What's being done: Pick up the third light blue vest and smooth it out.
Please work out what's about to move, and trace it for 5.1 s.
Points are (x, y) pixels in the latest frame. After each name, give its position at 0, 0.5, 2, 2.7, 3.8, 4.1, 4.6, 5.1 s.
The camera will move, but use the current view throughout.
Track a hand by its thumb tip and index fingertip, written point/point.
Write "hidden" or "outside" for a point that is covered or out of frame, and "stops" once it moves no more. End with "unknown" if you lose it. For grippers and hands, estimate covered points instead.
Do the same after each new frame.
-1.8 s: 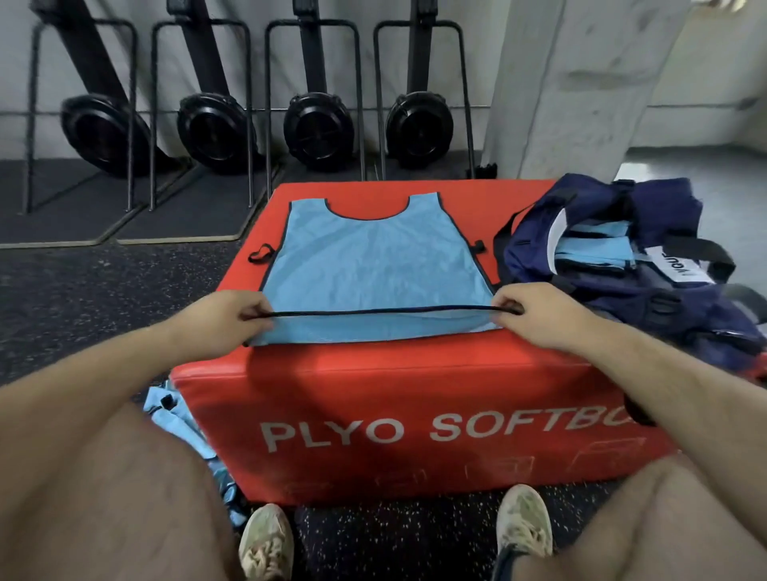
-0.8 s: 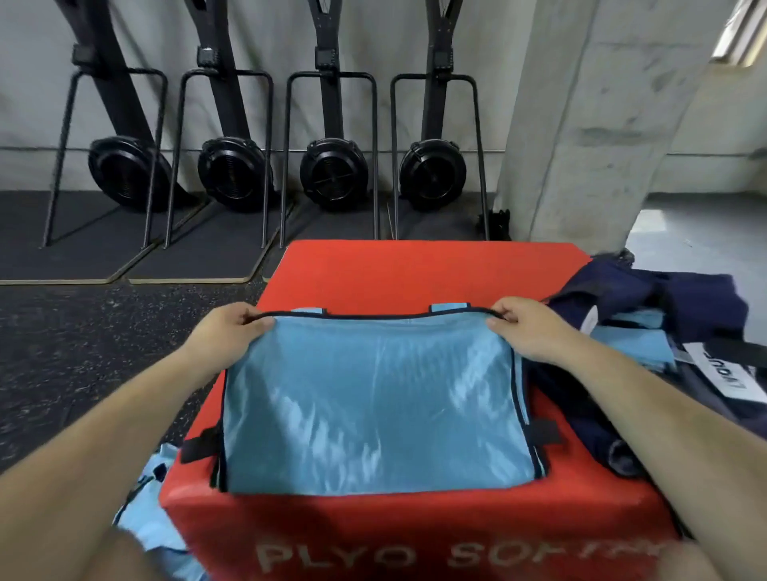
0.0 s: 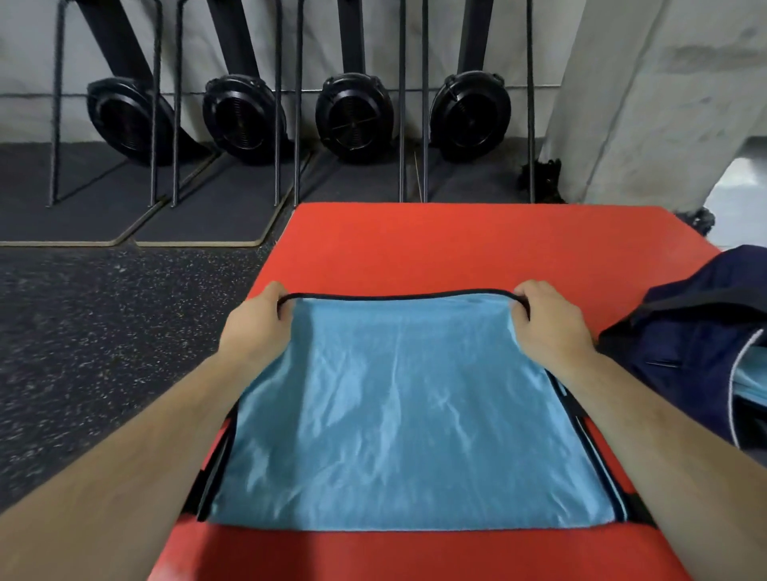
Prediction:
light blue vest with black trim: (405, 410) (404, 402) (405, 375) (411, 396) (419, 407) (399, 468) (414, 440) (420, 437)
left hand: (286, 299)/(282, 305) (284, 297)/(287, 298) (175, 172)/(184, 166) (258, 476)/(278, 454) (263, 474)/(275, 473) (249, 457)/(251, 465) (191, 445)/(191, 414) (207, 361)/(208, 362)
right hand: (518, 302)/(513, 296) (517, 296)/(516, 286) (698, 164)/(654, 160) (578, 511)/(553, 481) (315, 478)/(314, 465) outside/(302, 560) (233, 417)/(246, 376) (241, 427)/(235, 382)

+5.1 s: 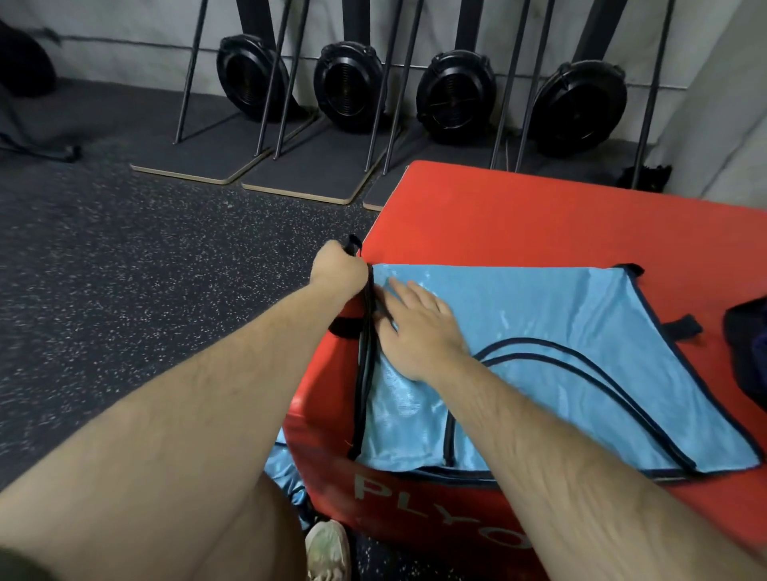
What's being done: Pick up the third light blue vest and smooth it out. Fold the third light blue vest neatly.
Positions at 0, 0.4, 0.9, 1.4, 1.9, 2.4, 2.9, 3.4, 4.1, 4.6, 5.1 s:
light blue vest with black trim: (533, 359) (538, 363) (482, 366) (473, 364) (479, 365) (479, 369) (506, 354) (499, 360) (501, 357) (494, 351) (447, 337)
left hand: (353, 262)/(350, 265) (425, 266)/(422, 262) (397, 280)/(380, 257) (466, 288)/(457, 272) (505, 291)/(491, 267) (477, 290)/(470, 265) (375, 291)/(374, 270) (376, 291)/(366, 273) (356, 292)/(343, 295) (345, 278)/(343, 269) (361, 215)/(380, 209)
right hand: (382, 315)/(377, 281) (386, 322)/(389, 298) (457, 288)/(466, 265) (498, 287)/(500, 265) (551, 287)/(559, 266) (489, 289)/(491, 268) (371, 336)/(382, 298) (307, 421)/(344, 364) (346, 417)/(338, 392) (363, 407)/(330, 379) (324, 372)/(299, 326)

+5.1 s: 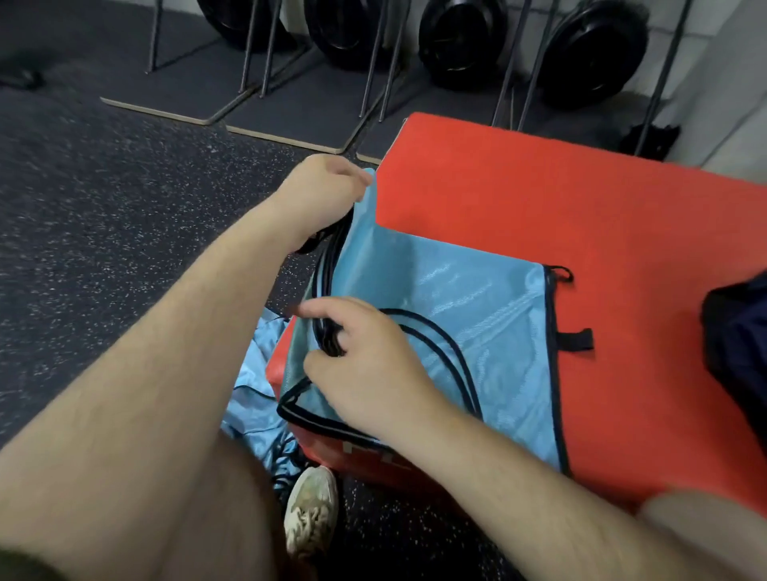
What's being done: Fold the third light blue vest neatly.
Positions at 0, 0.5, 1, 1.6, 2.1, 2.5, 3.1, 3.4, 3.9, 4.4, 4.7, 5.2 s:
light blue vest with black trim: (437, 317) (463, 346) (492, 370) (464, 355) (471, 350) (480, 346) (482, 350) (492, 340) (497, 340) (495, 345) (501, 350) (506, 341)
left hand: (355, 185)/(375, 179) (502, 252)/(511, 250) (608, 303)/(592, 283) (483, 277)/(475, 263) (483, 276)/(477, 247) (491, 271)/(480, 243) (496, 289)/(495, 259) (488, 334)/(484, 297) (490, 356)/(481, 310) (500, 395)/(491, 341) (492, 402)/(477, 338) (461, 418)/(476, 402)
right hand: (316, 352)/(290, 306) (471, 405)/(471, 333) (533, 438)/(535, 381) (507, 345)/(497, 324) (511, 283)/(514, 257) (510, 290)/(517, 263) (512, 305)/(515, 272) (507, 332)/(514, 299) (514, 375)/(516, 330) (507, 391)/(502, 342) (494, 480)/(494, 388) (562, 436)/(553, 423)

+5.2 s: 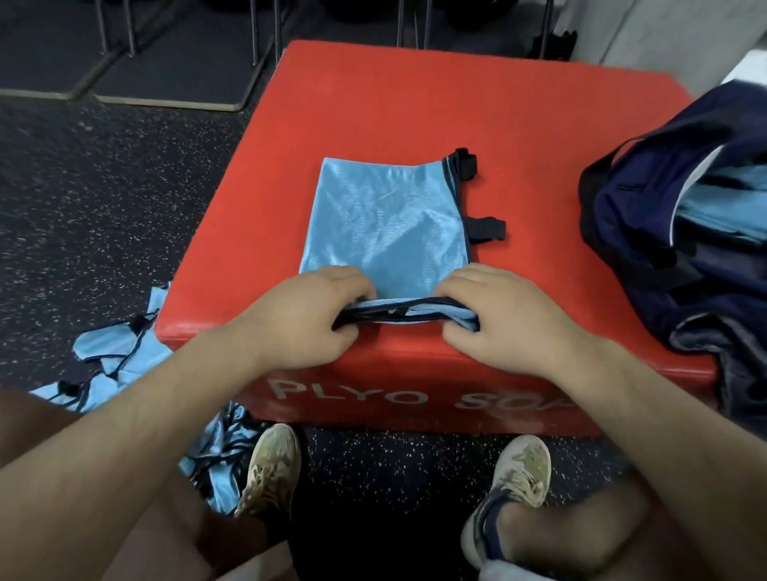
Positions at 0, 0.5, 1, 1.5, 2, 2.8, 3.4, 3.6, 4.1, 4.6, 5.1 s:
light blue vest with black trim: (386, 246) (386, 291) (383, 263) (404, 261) (399, 264) (393, 256) (387, 263) (390, 265) (399, 273) (409, 263) (407, 286)
left hand: (353, 327)/(369, 310) (336, 320)/(322, 311) (344, 217)/(329, 219) (405, 262)/(401, 228) (377, 247)/(374, 212) (391, 258)/(399, 223) (379, 241)/(382, 221) (377, 241)/(377, 222) (380, 284)/(370, 278) (389, 306)/(390, 299) (384, 267)/(379, 259)
right hand: (450, 321)/(443, 313) (453, 328)/(470, 323) (443, 221)/(442, 215) (451, 234)/(443, 202) (427, 234)/(447, 202) (402, 263)/(409, 224) (398, 268)/(388, 236) (402, 276)/(392, 264) (420, 309)/(407, 283) (458, 332)/(438, 305) (453, 269)/(448, 265)

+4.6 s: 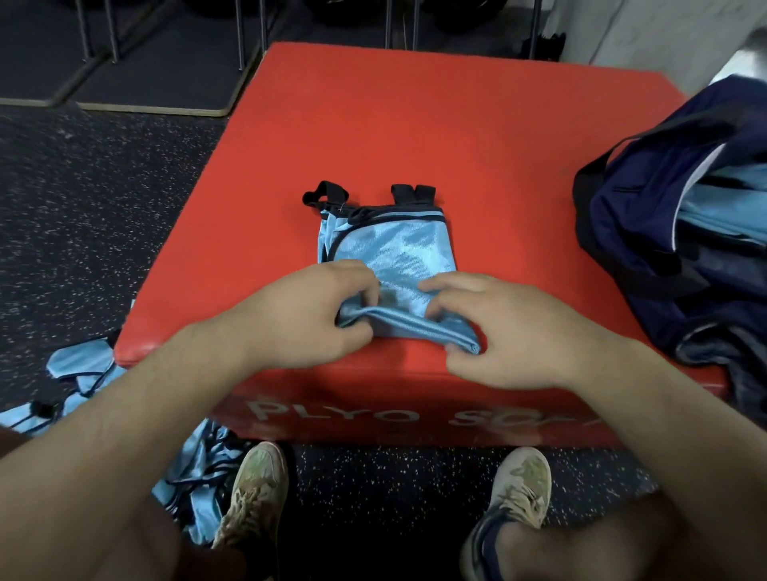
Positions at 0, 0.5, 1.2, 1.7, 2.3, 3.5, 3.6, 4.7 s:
light blue vest with black trim: (393, 276) (390, 301) (392, 280) (383, 279) (390, 285) (386, 278) (381, 266) (698, 78)
left hand: (371, 324)/(373, 315) (364, 281)/(359, 271) (371, 259)/(384, 241) (388, 288)/(378, 233) (392, 320)/(383, 237) (338, 267)/(339, 192) (329, 247)/(310, 193) (463, 118)/(492, 133)
right hand: (448, 349)/(426, 320) (441, 281)/(435, 277) (437, 244)/(436, 239) (398, 269)/(397, 220) (385, 327)/(388, 239) (393, 271)/(409, 268) (396, 258)/(412, 261) (521, 163)/(544, 78)

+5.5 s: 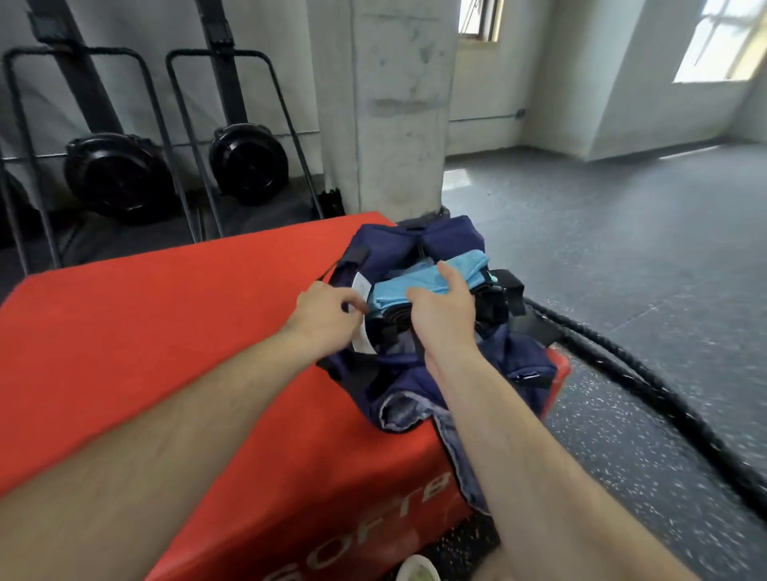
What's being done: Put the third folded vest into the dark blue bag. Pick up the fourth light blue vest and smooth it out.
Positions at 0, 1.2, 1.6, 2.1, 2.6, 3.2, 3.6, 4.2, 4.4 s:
light blue vest with black trim: (422, 287) (394, 291) (409, 278) (341, 325) hidden hidden hidden hidden hidden
left hand: (354, 312)/(372, 306) (331, 306)/(339, 278) (330, 288)/(338, 278) outside outside outside outside outside outside
right hand: (411, 291)/(435, 261) (370, 307)/(387, 291) (362, 273)/(374, 274) outside outside outside outside outside outside

